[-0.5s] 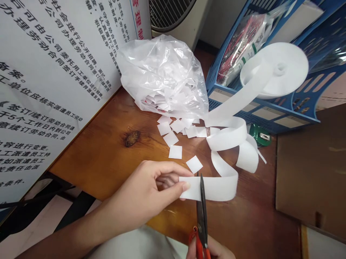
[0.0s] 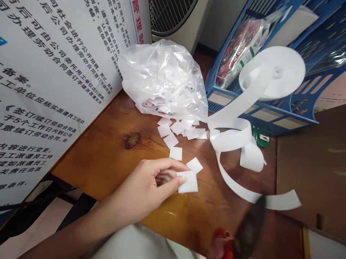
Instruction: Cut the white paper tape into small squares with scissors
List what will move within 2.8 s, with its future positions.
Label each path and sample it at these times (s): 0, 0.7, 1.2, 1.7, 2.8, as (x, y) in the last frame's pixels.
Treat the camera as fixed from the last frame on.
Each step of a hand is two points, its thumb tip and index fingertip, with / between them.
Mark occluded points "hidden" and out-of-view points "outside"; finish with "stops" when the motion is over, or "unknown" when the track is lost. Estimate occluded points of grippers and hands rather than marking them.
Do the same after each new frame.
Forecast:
red-handled scissors: hidden (285, 182) outside outside (295, 228)
long white paper tape strip: (224, 169) (249, 150) (290, 170) (330, 186) (261, 169)
small white paper square: (187, 182) (189, 154) (180, 151) (254, 249) (217, 193)
small white paper square: (189, 182) (188, 151) stops
left hand: (186, 176)/(190, 175) (191, 150)/(189, 155) (190, 148)/(192, 151) (251, 249)/(235, 232) (222, 194)/(218, 172)

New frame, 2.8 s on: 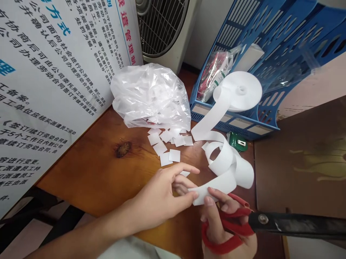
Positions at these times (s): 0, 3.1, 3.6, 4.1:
long white paper tape strip: (227, 169) (207, 170) (211, 162) (211, 162)
small white paper square: (199, 195) (176, 196) (176, 197) (167, 156)
small white paper square: hidden hidden (177, 197) (168, 157)
left hand: (202, 195)/(200, 176) (179, 194)/(182, 186) (179, 195)/(180, 189) (173, 159)/(171, 160)

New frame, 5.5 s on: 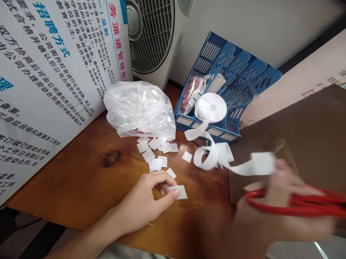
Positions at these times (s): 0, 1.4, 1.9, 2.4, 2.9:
red-handled scissors: (314, 205) (228, 212) stops
long white paper tape strip: (222, 155) (192, 167) (191, 167) stops
left hand: (179, 191)/(178, 196) (188, 196)/(180, 187) (187, 188)/(188, 183) (183, 189)/(186, 184) (183, 189)/(187, 186)
right hand: (289, 172)/(296, 185) (189, 194)/(198, 208) (193, 195)/(201, 206) (190, 195)/(198, 204) (191, 198)/(198, 205)

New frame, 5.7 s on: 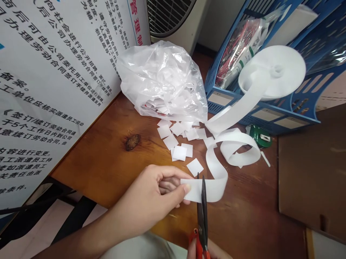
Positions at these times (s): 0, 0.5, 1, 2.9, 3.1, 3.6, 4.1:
red-handled scissors: hidden hidden (302, 219) (292, 238) (290, 253) (291, 231) (316, 246)
long white paper tape strip: (216, 164) (237, 148) (237, 148) (219, 156) (220, 159) (216, 159) (220, 161)
small white paper square: (191, 190) (188, 183) (181, 153) (215, 201) (216, 205) (213, 189) (217, 192)
small white paper square: hidden (189, 183) (182, 153) (185, 148) stops
left hand: (194, 186)/(197, 183) (189, 179)/(191, 176) (187, 153)/(183, 156) (214, 201)/(202, 197) (214, 210)/(201, 204) (217, 192)/(211, 181) (220, 193)/(221, 188)

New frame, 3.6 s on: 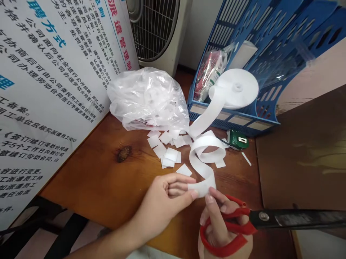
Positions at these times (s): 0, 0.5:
red-handled scissors: (261, 217) (275, 225)
left hand: (200, 191)/(196, 183) (202, 192)/(204, 187)
right hand: (207, 195)/(219, 211) (213, 197)/(226, 217)

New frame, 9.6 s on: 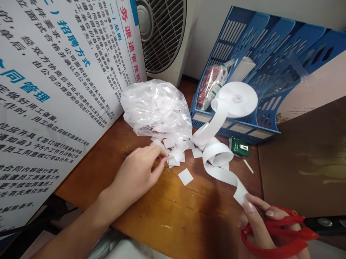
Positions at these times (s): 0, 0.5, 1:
red-handled scissors: (300, 229) (253, 223) (260, 213)
long white paper tape strip: (215, 160) (205, 163) (203, 164)
left hand: (163, 158)/(165, 159) (200, 193)/(196, 198) (202, 191)/(198, 195)
right hand: (245, 203)/(266, 215) (205, 200)/(219, 210) (215, 201)/(222, 211)

